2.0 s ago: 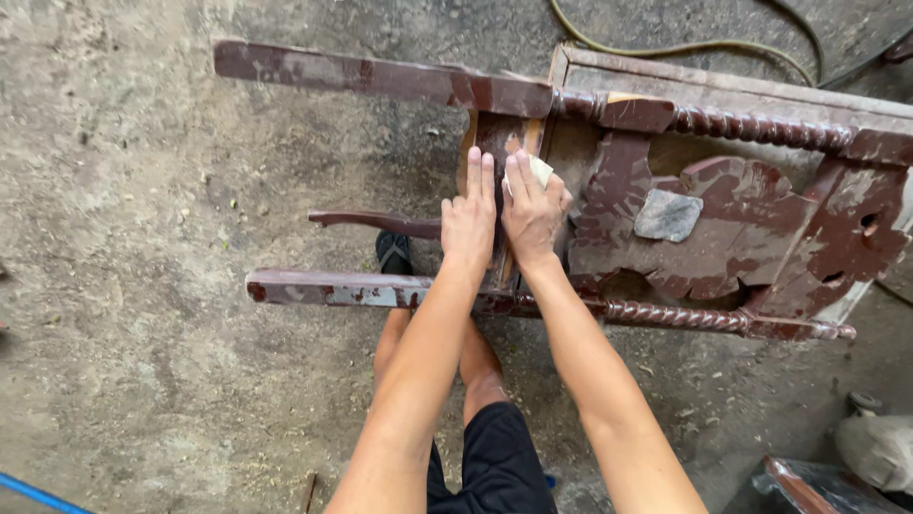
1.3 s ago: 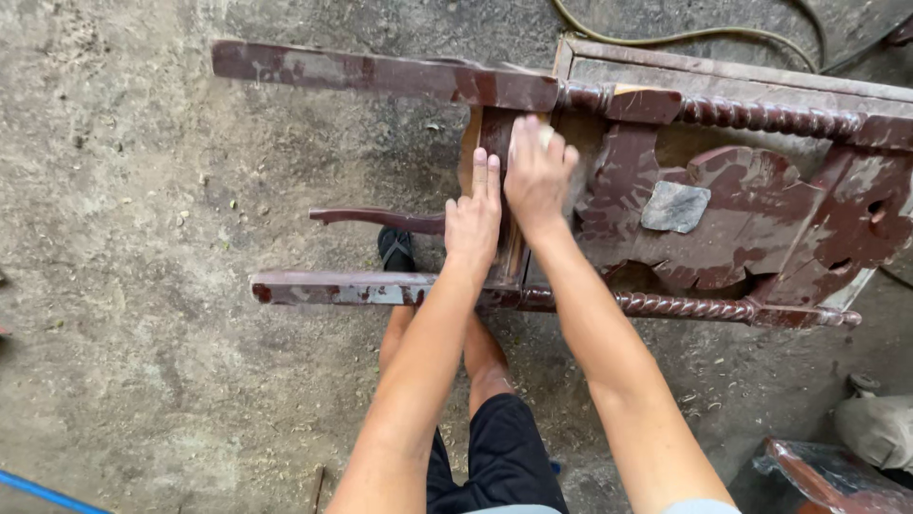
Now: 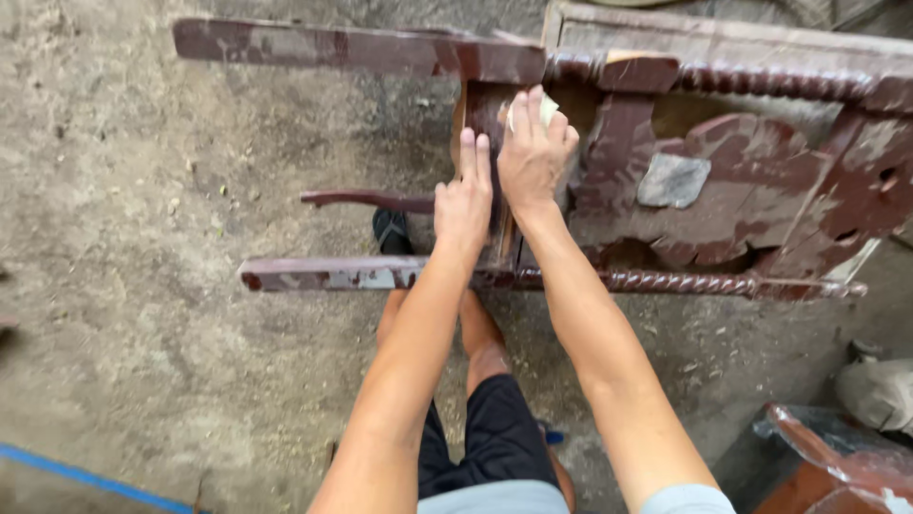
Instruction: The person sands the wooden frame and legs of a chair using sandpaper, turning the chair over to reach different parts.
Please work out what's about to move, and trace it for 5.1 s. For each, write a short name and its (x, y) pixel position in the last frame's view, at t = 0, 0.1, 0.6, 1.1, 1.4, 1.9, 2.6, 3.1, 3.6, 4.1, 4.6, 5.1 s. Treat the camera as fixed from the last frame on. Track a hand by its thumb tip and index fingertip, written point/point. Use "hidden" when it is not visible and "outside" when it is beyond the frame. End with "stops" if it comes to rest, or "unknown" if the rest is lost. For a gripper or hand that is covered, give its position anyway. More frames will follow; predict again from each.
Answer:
small reddish folded sandpaper: (541, 110) (536, 163) (534, 123) (534, 165) (523, 178) (503, 266) (511, 259) (520, 312) (506, 295) (496, 282) (488, 270) (474, 264)
left hand: (470, 193)/(475, 141) (471, 192)/(475, 139) (468, 187)/(475, 135) (465, 188)/(477, 131) (464, 193)/(476, 135) (470, 188)/(478, 138) (462, 186)/(475, 132) (504, 309)/(502, 295) (485, 296)/(486, 295) (484, 273)/(472, 277) stops
right hand: (513, 137)/(523, 106) (510, 174)/(516, 143) (509, 142)/(515, 114) (517, 202)/(512, 172) (508, 226)/(496, 202) (507, 265)/(492, 249) (519, 267)/(523, 260) (523, 309)/(516, 302) (494, 301)/(495, 292) (462, 273)/(455, 269) (490, 271)/(483, 267) (487, 266)/(483, 262)

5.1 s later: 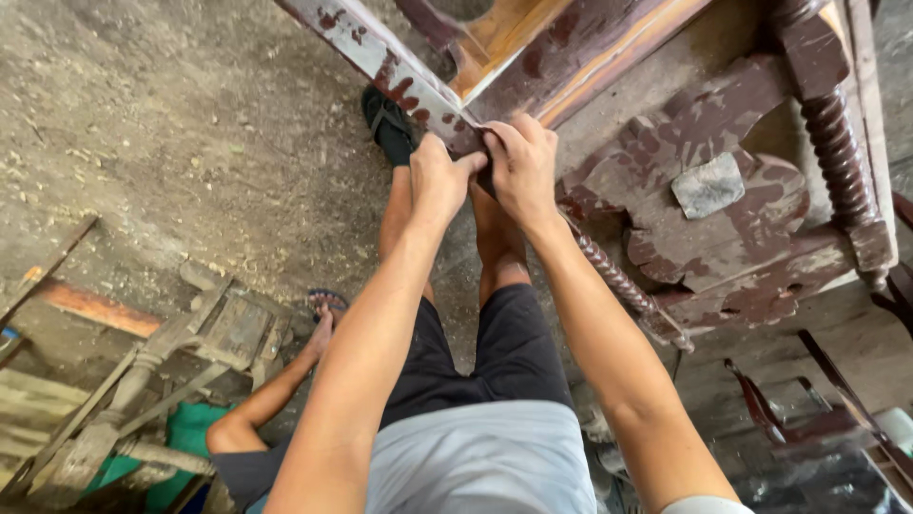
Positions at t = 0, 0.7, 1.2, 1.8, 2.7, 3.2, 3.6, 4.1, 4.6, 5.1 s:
small reddish folded sandpaper: (484, 128) (507, 147) (510, 156) (514, 162) (611, 155) (613, 202) (534, 129) (427, 156) (299, 218) outside
left hand: (480, 153)/(453, 141) (479, 155)/(459, 143) (478, 154)/(456, 142) (478, 153)/(452, 144) (480, 156)/(444, 151) (519, 177)/(530, 157) (522, 112)/(530, 99) (425, 137)/(417, 130) (329, 211)/(330, 199) outside
right hand: (496, 142)/(497, 134) (508, 159)/(502, 148) (513, 166)/(506, 150) (521, 171)/(508, 152) (598, 168)/(599, 155) (606, 200)/(606, 188) (526, 126)/(521, 113) (425, 153)/(422, 138) (316, 203)/(328, 185) outside

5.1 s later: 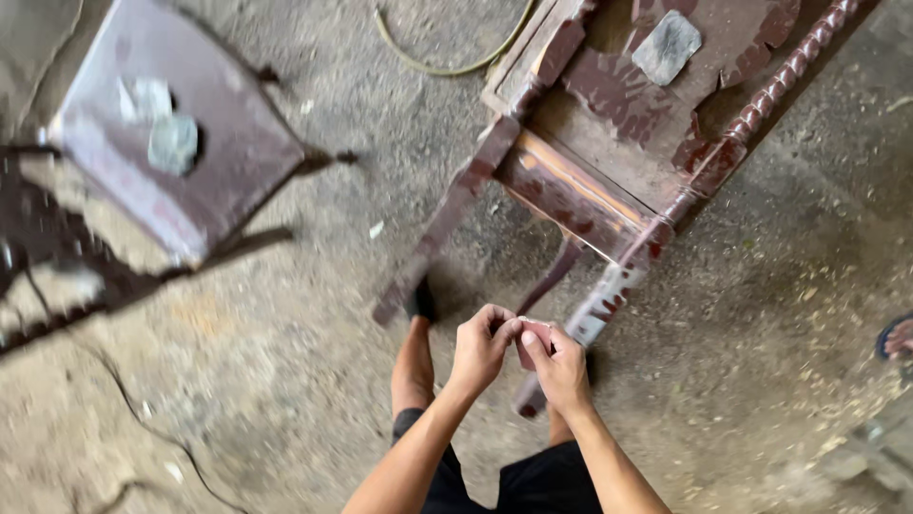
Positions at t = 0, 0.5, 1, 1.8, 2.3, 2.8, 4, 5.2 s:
small reddish folded sandpaper: (534, 341) (461, 244) (515, 148) (519, 138) (526, 126) (498, 171) (510, 150) (502, 160)
left hand: (517, 316)/(511, 317) (444, 202)/(442, 202) (489, 146)/(487, 141) (484, 146)/(479, 142) (487, 143)/(482, 136) stops
right hand: (527, 331)/(527, 319) (459, 233)/(466, 228) (513, 147)/(520, 140) (514, 147)/(517, 141) (520, 143)/(517, 140) (510, 152)/(510, 147) (503, 161)/(504, 160) (510, 151)/(512, 148)

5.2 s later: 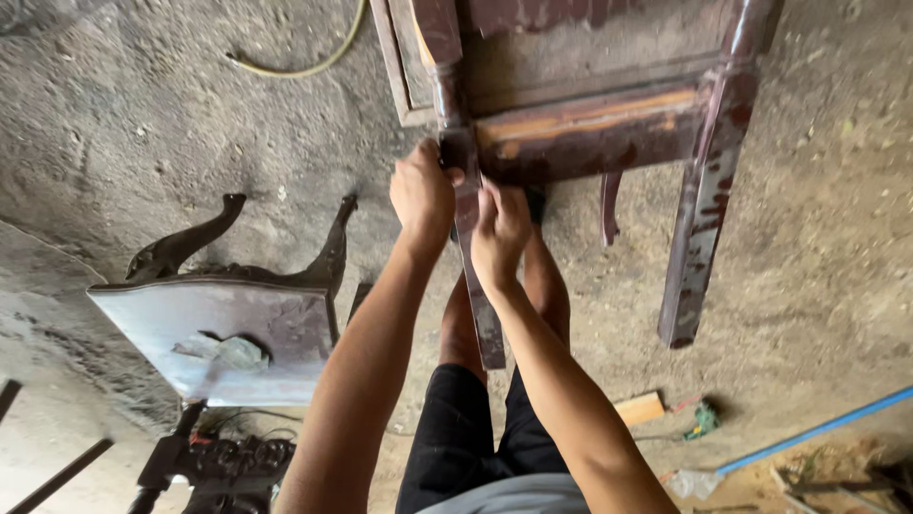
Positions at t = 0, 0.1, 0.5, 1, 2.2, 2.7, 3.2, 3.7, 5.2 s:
small reddish folded sandpaper: (485, 183) (480, 157) (482, 112) (486, 164) (420, 364) (286, 352) (258, 330) stops
pale gray sandpaper sheet: (198, 347) (198, 347) (198, 347) (198, 347) (198, 347) (200, 340) (165, 350) (215, 335) (480, 125)
left hand: (452, 164)/(438, 156) (451, 165)/(439, 162) (457, 163)/(440, 154) (461, 163)/(445, 155) (335, 392)/(334, 382) (196, 346)/(163, 351) (145, 366)/(155, 358) (183, 360)/(188, 353) (501, 326)/(467, 290)
right hand: (486, 172)/(485, 162) (483, 157)/(480, 151) (483, 140)/(479, 141) (483, 190)/(484, 176) (392, 383)/(392, 368) (254, 371)/(260, 359) (167, 367)/(169, 340) (200, 327)/(211, 319) (468, 198)/(461, 161)

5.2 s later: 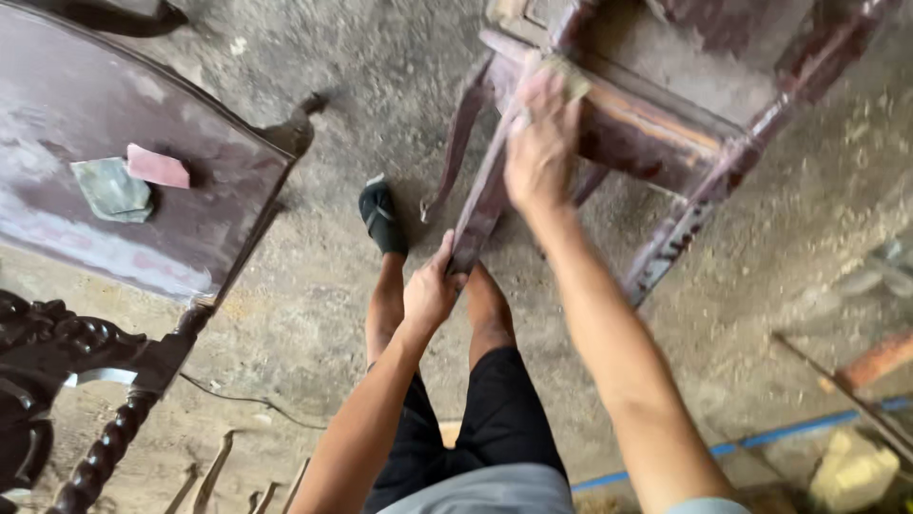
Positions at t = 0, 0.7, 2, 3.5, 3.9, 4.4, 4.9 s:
pale gray sandpaper sheet: (559, 80) (567, 74) (557, 141) (474, 274) (454, 327) (469, 274) (493, 231)
left hand: (465, 284)/(449, 235) (480, 225)/(474, 184) (487, 201)/(488, 156) (475, 158)/(473, 142) (439, 271)/(450, 274) (432, 286)/(442, 288) (423, 271)/(438, 285)
right hand: (514, 139)/(525, 102) (524, 134)/(536, 90) (522, 175)/(538, 136) (463, 295)/(463, 266) (439, 346)/(452, 321) (444, 279)/(459, 256) (454, 265)/(468, 242)

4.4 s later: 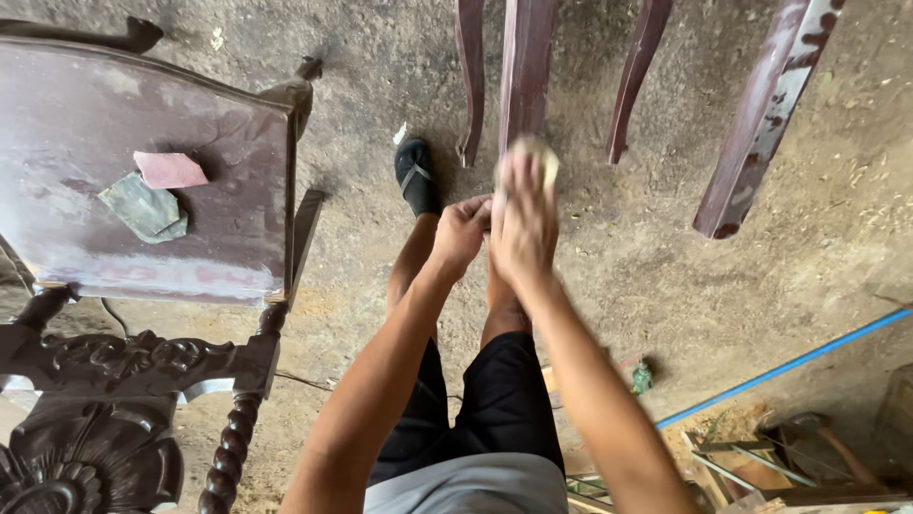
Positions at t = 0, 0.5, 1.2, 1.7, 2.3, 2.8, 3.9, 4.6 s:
pale gray sandpaper sheet: (529, 161) (543, 93) (547, 320) (538, 232) outside (768, 130) (838, 36) outside
left hand: (492, 202)/(504, 204) (475, 185)/(499, 202) (491, 188)/(498, 212) (490, 201)/(501, 202) (521, 183)/(499, 182) (520, 127)/(495, 91) outside outside
right hand: (502, 183)/(510, 147) (509, 163)/(518, 126) (543, 324)/(547, 299) (511, 251)/(517, 215) (526, 4)/outside (728, 138)/(756, 100) (799, 38)/outside outside

